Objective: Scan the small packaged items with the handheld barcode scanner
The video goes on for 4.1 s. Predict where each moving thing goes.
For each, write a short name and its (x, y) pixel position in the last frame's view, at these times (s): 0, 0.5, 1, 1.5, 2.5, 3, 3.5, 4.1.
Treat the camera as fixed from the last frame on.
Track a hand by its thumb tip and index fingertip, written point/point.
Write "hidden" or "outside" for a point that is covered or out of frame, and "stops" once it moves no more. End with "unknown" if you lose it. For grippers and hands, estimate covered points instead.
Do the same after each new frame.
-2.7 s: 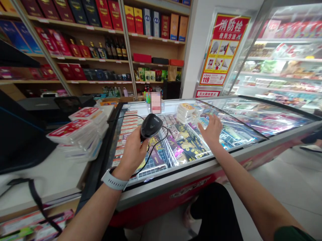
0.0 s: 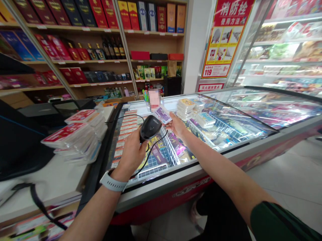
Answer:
black handheld barcode scanner: (150, 129) (149, 128) (150, 128) (150, 127) (148, 119) (150, 126) (153, 127) (155, 130)
purple-label packet: (163, 115) (162, 115) (183, 113) (204, 117) stops
pile of small plastic packets: (78, 135) (78, 135) (78, 135) (78, 135) (78, 135) (78, 135) (82, 134) (98, 139)
left hand: (147, 140)/(147, 129) (146, 140)/(146, 127) (147, 140)/(146, 128) (146, 140)/(146, 127) (139, 135)/(140, 127) (146, 140)/(144, 127) (148, 140)/(147, 127) (149, 140)/(150, 129)
right hand: (170, 111)/(164, 118) (170, 112)/(164, 118) (184, 112)/(182, 110) (204, 120)/(210, 113) (86, 123)/(85, 109) (10, 189)/(11, 189) (73, 172)/(79, 171) (97, 160)/(84, 165)

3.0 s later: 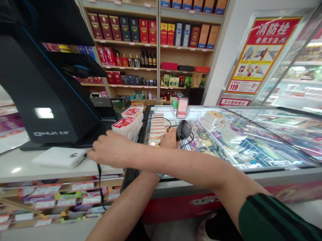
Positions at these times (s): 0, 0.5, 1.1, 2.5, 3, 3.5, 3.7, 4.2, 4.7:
pile of small plastic packets: (128, 125) (131, 126) (142, 132) (146, 135) stops
red-label packet: hidden hidden hidden hidden hidden (177, 121) (192, 119) (199, 123) (199, 123)
right hand: (100, 153)/(98, 154) (121, 154)/(124, 154) (139, 149)/(130, 150) unknown

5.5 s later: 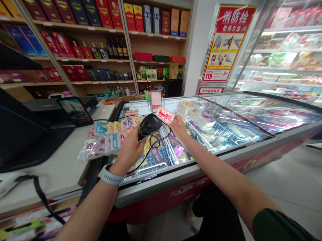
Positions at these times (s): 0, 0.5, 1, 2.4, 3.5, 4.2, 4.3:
red-label packet: (165, 116) (165, 117) (164, 117) (207, 115) stops
right hand: (169, 121)/(172, 118) (168, 121)/(171, 120) (167, 121)/(171, 120) (148, 140)/(145, 131) (171, 122)/(171, 120) (171, 120)/(170, 117) (170, 120)/(170, 116)

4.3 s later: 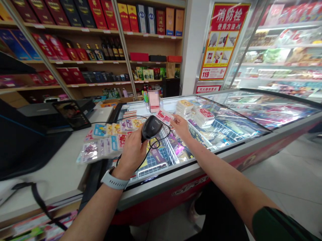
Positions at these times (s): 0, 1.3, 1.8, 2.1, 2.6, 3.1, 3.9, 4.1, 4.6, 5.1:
black handheld barcode scanner: (151, 128) (151, 127) (149, 126) (146, 125) (145, 125) (145, 125) (150, 127) stops
red-label packet: (165, 117) (205, 114) (206, 112) stops
yellow-label packet: hidden hidden hidden hidden hidden (163, 125) (165, 116) stops
left hand: (147, 139)/(145, 124) (146, 139)/(144, 124) (145, 138)/(142, 123) (143, 137)/(139, 121) (142, 136)/(138, 121) (142, 137)/(138, 121) (146, 139)/(143, 124) stops
right hand: (169, 120)/(169, 116) (205, 115)/(202, 109) (204, 120)/(203, 112) (160, 133)/(156, 124) (142, 144)/(140, 139) (167, 124)/(168, 127) (169, 119)/(173, 120) stops

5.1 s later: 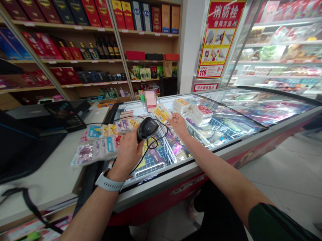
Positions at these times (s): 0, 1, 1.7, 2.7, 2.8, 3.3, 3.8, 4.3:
black handheld barcode scanner: (147, 129) (137, 124) (137, 124) (138, 124) (138, 125) (147, 128) stops
yellow-label packet: (162, 114) (186, 123) stops
red-label packet: hidden hidden hidden (158, 131) (159, 130) (165, 117) stops
left hand: (143, 140)/(141, 125) (136, 136)/(130, 120) (135, 136)/(129, 120) (136, 136)/(130, 121) (136, 136)/(130, 121) (142, 140)/(140, 124) (144, 141)/(143, 126) (144, 141)/(143, 126)
right hand: (166, 118)/(170, 118) (188, 129)/(187, 128) (135, 149)/(137, 143) (159, 138)/(157, 132) (160, 135)/(159, 129) (175, 118)/(171, 114) stops

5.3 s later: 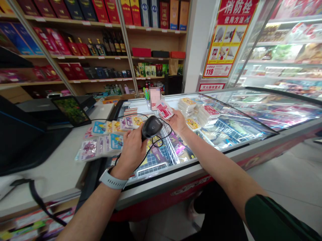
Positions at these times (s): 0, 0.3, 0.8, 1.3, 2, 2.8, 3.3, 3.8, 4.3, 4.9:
black handheld barcode scanner: (151, 127) (152, 127) (149, 126) (142, 123) (137, 121) stops
red-label packet: (164, 110) (164, 110) (176, 111) (188, 126) stops
red-label packet: hidden hidden hidden hidden hidden (144, 137) (143, 137) (146, 131) (145, 135) (151, 111)
left hand: (146, 139)/(146, 123) (147, 139)/(145, 123) (145, 138)/(143, 123) (139, 134)/(134, 120) (136, 133)/(129, 119) stops
right hand: (172, 111)/(168, 108) (172, 111)/(168, 108) (180, 116)/(177, 109) (186, 129)/(184, 123) (134, 150)/(131, 140) (140, 139)/(143, 131) (141, 139)/(145, 131) (143, 132)/(147, 133) (144, 142)/(142, 132) (157, 111)/(157, 116)

